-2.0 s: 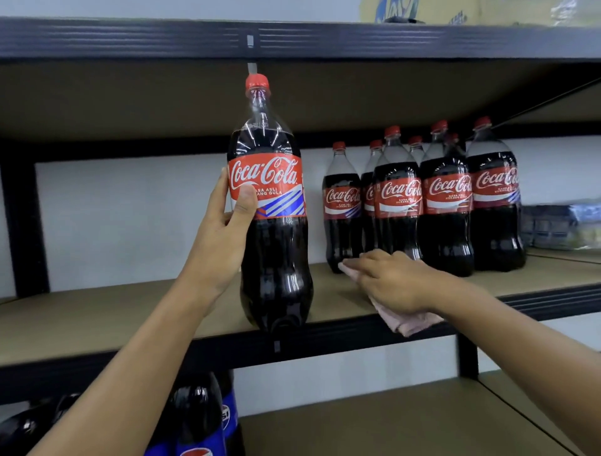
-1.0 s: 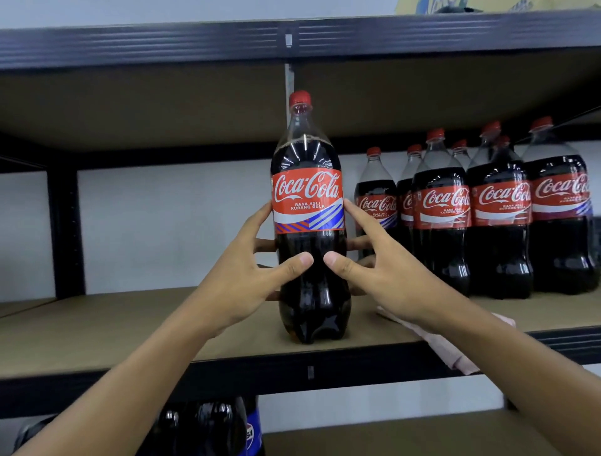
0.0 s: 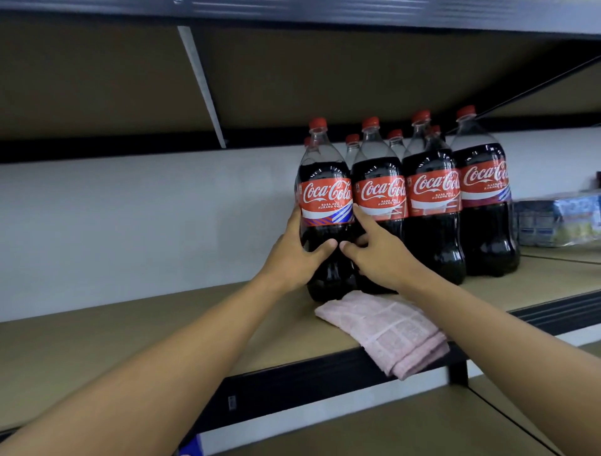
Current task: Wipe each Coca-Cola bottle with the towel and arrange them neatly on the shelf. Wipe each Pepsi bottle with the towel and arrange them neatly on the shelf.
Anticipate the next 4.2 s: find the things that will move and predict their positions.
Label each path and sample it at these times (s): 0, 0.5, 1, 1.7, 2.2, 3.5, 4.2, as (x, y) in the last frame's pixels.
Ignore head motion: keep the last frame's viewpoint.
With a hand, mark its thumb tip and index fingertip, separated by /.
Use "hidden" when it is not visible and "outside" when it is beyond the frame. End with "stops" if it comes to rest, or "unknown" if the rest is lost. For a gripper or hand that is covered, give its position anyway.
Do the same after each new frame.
Coca-Cola bottle: (327, 212) (329, 210) (333, 258) stops
pink towel: (387, 331) (387, 331) (394, 339) outside outside outside outside
left hand: (336, 240)/(310, 196) (339, 240)/(314, 201) (299, 306)/(289, 288) outside/(256, 436) outside outside outside
right hand: (342, 241)/(352, 199) (345, 242)/(357, 205) (311, 308)/(330, 288) outside/(289, 432) outside outside outside

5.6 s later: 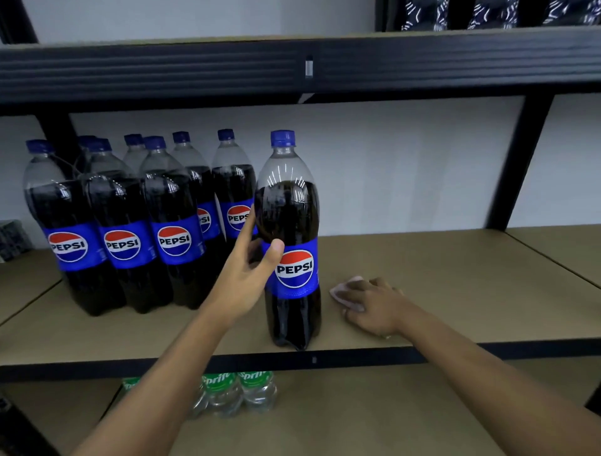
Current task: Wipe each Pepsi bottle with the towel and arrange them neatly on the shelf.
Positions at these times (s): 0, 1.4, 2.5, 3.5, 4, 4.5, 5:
pink towel: (351, 292) (327, 269) (326, 220) (322, 305) (323, 231) (326, 226) (323, 292)
Pepsi bottle: (289, 243) (309, 235) (312, 232) (306, 229) (307, 233) stops
left hand: (286, 235)/(258, 201) (303, 238)/(301, 235) (288, 231)/(290, 212) (310, 243)/(285, 227) (306, 234)/(294, 220) (302, 232)/(302, 221) (312, 243)/(292, 237)
right hand: (341, 309)/(333, 288) (311, 279)/(328, 240) (339, 190)/(344, 155) (329, 286)/(344, 248) (336, 213)/(348, 178) (341, 199)/(345, 161) (332, 267)/(345, 230)

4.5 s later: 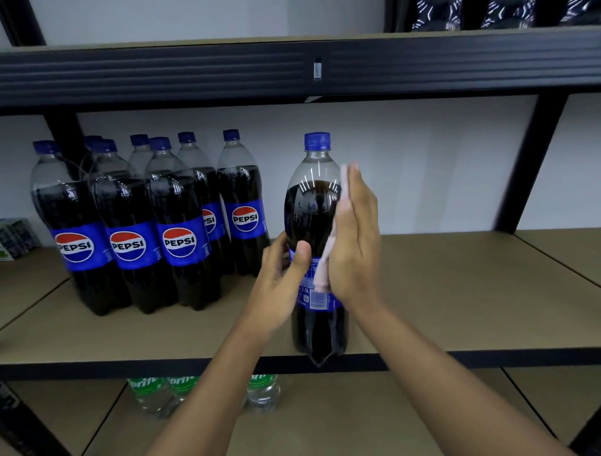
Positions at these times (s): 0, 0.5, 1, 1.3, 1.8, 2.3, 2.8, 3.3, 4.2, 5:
pink towel: (332, 230) (329, 297) (324, 310) (330, 245) (327, 309) (329, 270) (329, 229) (327, 274) (338, 246) (323, 192)
left hand: (309, 238)/(308, 225) (318, 248)/(297, 241) (322, 255)/(294, 235) (310, 261)/(304, 241) (319, 253)/(296, 241) (318, 251)/(300, 242) (304, 258)/(307, 248) (297, 253)/(309, 248) (314, 234)/(304, 208) (310, 246)/(299, 209)
right hand: (349, 204)/(353, 165) (339, 273)/(352, 235) (332, 290)/(348, 252) (347, 214)/(357, 175) (336, 287)/(350, 251) (335, 257)/(356, 219) (346, 199)/(352, 162) (339, 249)/(350, 211) (356, 215)/(362, 178) (336, 147)/(315, 120)

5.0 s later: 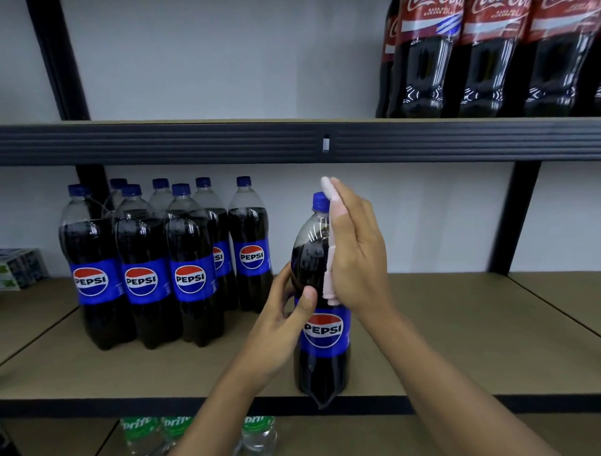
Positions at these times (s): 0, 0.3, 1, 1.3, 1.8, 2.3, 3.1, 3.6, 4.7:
pink towel: (331, 244) (332, 324) (411, 381) (415, 386) (402, 357) stops
Pepsi bottle: (320, 299) (325, 297) (334, 304) (334, 302) (331, 282) (396, 258) (527, 250) (535, 248) (506, 249)
left hand: (317, 289)/(307, 255) (317, 278)/(312, 253) (318, 321)/(302, 288) (317, 342)/(296, 302) (322, 341)/(299, 296) (378, 304)/(359, 273) (501, 290)/(477, 263) (508, 294)/(479, 266) (255, 288)/(234, 269)
right hand: (341, 204)/(323, 182) (342, 309)/(360, 275) (373, 351)/(369, 333) (360, 349)/(359, 326) (326, 343)/(348, 297) (384, 307)/(393, 278) (511, 296)/(518, 278) (516, 296)/(525, 279) (265, 286)/(276, 265)

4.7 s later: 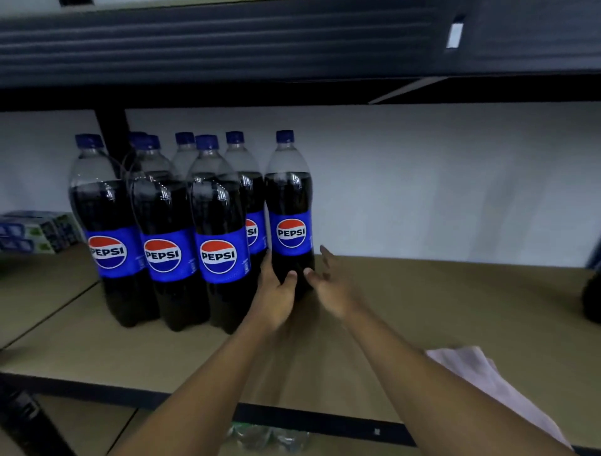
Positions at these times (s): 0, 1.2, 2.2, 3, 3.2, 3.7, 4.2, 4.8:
pink towel: (493, 387) (493, 387) (484, 411) (421, 342) (434, 226) (418, 330) (421, 372) (428, 306)
Pepsi bottle: (290, 214) (377, 271) (404, 280) (408, 280) (401, 281) (407, 282) (416, 284) (410, 283)
left hand: (294, 271)/(269, 247) (363, 363)/(335, 305) (393, 359)/(358, 291) (389, 298)/(370, 252) (391, 301)/(369, 254) (391, 302)/(370, 257) (401, 293)/(374, 268) (400, 289)/(374, 260)
right hand: (306, 270)/(319, 245) (385, 359)/(400, 312) (456, 365)/(432, 342) (397, 338)/(420, 288) (424, 214)/(429, 167) (422, 300)/(450, 251) (426, 342)/(455, 293) (436, 283)/(469, 236)

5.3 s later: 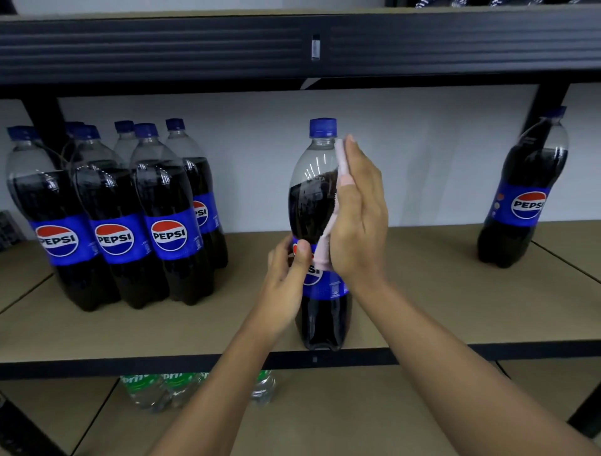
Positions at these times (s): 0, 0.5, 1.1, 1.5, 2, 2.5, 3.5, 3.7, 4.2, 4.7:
pink towel: (332, 212) (338, 276) (329, 307) (329, 228) (330, 236) (325, 312) (326, 207) (325, 240) (328, 221) (323, 290)
left hand: (307, 234)/(305, 236) (321, 240)/(289, 217) (306, 229)/(300, 220) (309, 239)/(294, 218) (292, 222)/(305, 221) (307, 243)/(294, 223) (308, 232)/(315, 220) (297, 232)/(291, 218) (311, 235)/(295, 228) (309, 225)/(284, 227)
right hand: (352, 182)/(353, 143) (347, 249)/(363, 213) (343, 284)/(357, 245) (347, 200)/(357, 162) (347, 203)/(352, 161) (336, 291)/(350, 254) (342, 176)/(340, 139) (337, 224)/(352, 183) (344, 193)/(352, 157) (334, 267)/(344, 230)

